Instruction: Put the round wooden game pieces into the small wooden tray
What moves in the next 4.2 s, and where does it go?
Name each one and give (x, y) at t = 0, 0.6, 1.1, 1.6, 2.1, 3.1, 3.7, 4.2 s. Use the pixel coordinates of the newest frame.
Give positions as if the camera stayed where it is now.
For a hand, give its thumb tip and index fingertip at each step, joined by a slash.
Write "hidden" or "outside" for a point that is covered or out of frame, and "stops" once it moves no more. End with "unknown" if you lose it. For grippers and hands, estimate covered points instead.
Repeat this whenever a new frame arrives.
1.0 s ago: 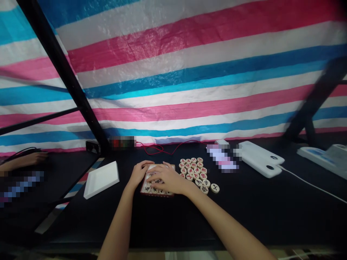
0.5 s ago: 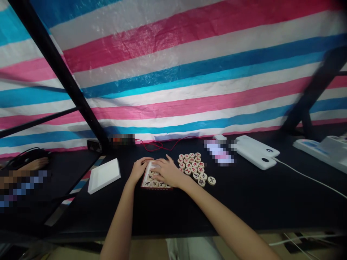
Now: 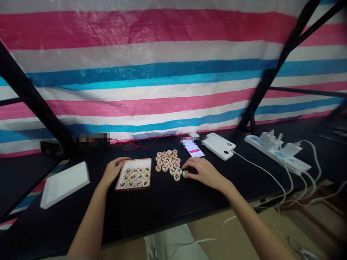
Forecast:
round wooden piece, black character: (185, 174) (184, 171) (148, 162) (147, 164) stops
round wooden piece, black character: (177, 177) (177, 177) hidden hidden hidden (177, 177) (157, 173) (141, 164)
right hand: (184, 175)/(182, 170) (184, 172)/(180, 169) (146, 163)/(142, 160) (147, 165)/(146, 163) (148, 163)/(148, 165) (181, 179)/(173, 175) (156, 176)/(155, 171) (141, 164)/(141, 161)

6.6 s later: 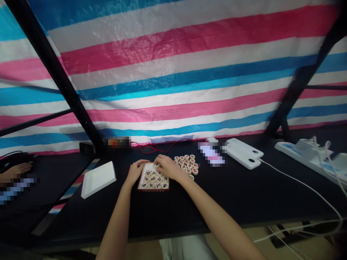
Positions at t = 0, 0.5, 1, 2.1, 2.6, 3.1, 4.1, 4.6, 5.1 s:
round wooden piece, black character: (191, 178) (191, 178) (191, 178) (152, 166) (150, 168) stops
right hand: (157, 168)/(154, 166) (155, 169)/(156, 170) (157, 167)/(158, 169) (150, 171)/(150, 166) (150, 169)/(151, 169) (148, 169)/(152, 170) (169, 173)/(166, 171) (177, 176)/(175, 172) (169, 171)/(169, 167)

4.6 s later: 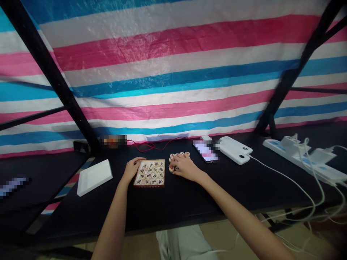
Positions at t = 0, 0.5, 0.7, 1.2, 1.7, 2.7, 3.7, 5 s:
round wooden piece, red character: (172, 168) (168, 164) (149, 164) (146, 168) stops
round wooden piece, red character: hidden hidden hidden (173, 164) (173, 164) (175, 167) (149, 162) (150, 165)
right hand: (172, 172)/(171, 168) (165, 167)/(165, 163) (148, 167)/(149, 163) (145, 172)/(145, 169) (147, 171)/(145, 165) (178, 170)/(174, 170) (152, 166)/(148, 162) (175, 164)/(172, 161)

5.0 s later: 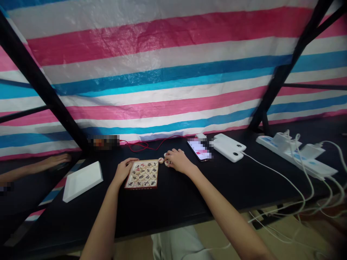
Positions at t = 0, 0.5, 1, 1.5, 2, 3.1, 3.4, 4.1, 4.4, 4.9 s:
round wooden piece, red character: (167, 162) (150, 160) (149, 162) stops
round wooden piece, red character: (161, 160) hidden hidden hidden (161, 160) (155, 161) stops
round wooden piece, red character: hidden hidden hidden hidden hidden hidden (175, 166) (175, 166) (170, 167) (156, 165)
right hand: (168, 164)/(165, 161) (152, 162)/(149, 160) (150, 163)/(148, 162) (155, 161)/(153, 157) (161, 160)/(160, 158) (154, 165)/(155, 160) (173, 161)/(172, 158) (179, 171)/(176, 163) (172, 168)/(171, 165) (155, 171)/(156, 165)

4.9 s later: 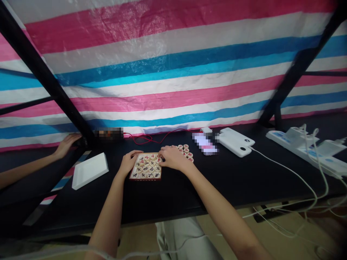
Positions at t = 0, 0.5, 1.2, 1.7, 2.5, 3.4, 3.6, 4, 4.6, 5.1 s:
round wooden piece, red character: (191, 160) (191, 160) (184, 160) (181, 159) (152, 162) stops
round wooden piece, red character: hidden hidden hidden hidden (191, 160) (191, 163) (184, 165) (162, 159) (144, 161) (144, 162)
right hand: (160, 163)/(160, 158) (158, 164)/(159, 158) (184, 163)/(180, 159) (181, 160)/(179, 158) (152, 164)/(150, 160) (190, 166)/(189, 162) (182, 166)/(179, 164) (160, 163)/(158, 159) (143, 165)/(142, 158) (144, 166)/(142, 159)

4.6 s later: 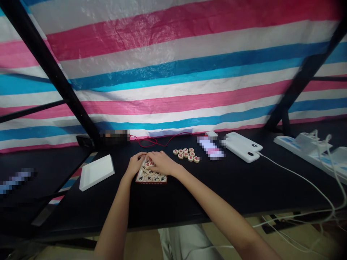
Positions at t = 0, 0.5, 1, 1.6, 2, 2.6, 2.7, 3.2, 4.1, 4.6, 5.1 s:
round wooden piece, red character: (181, 155) (181, 155) (181, 155) (181, 155) (181, 155) (181, 155) (181, 155) (181, 155) (154, 154) (149, 160) (148, 160)
right hand: (149, 168)/(148, 161) (151, 169)/(149, 162) (152, 168)/(150, 164) (149, 170)/(145, 165) (150, 169)/(148, 166) (149, 171)/(148, 166) (150, 171)/(148, 167) (151, 170)/(147, 165) (156, 156)/(155, 153) (148, 160)/(148, 158) (173, 152)/(172, 150)

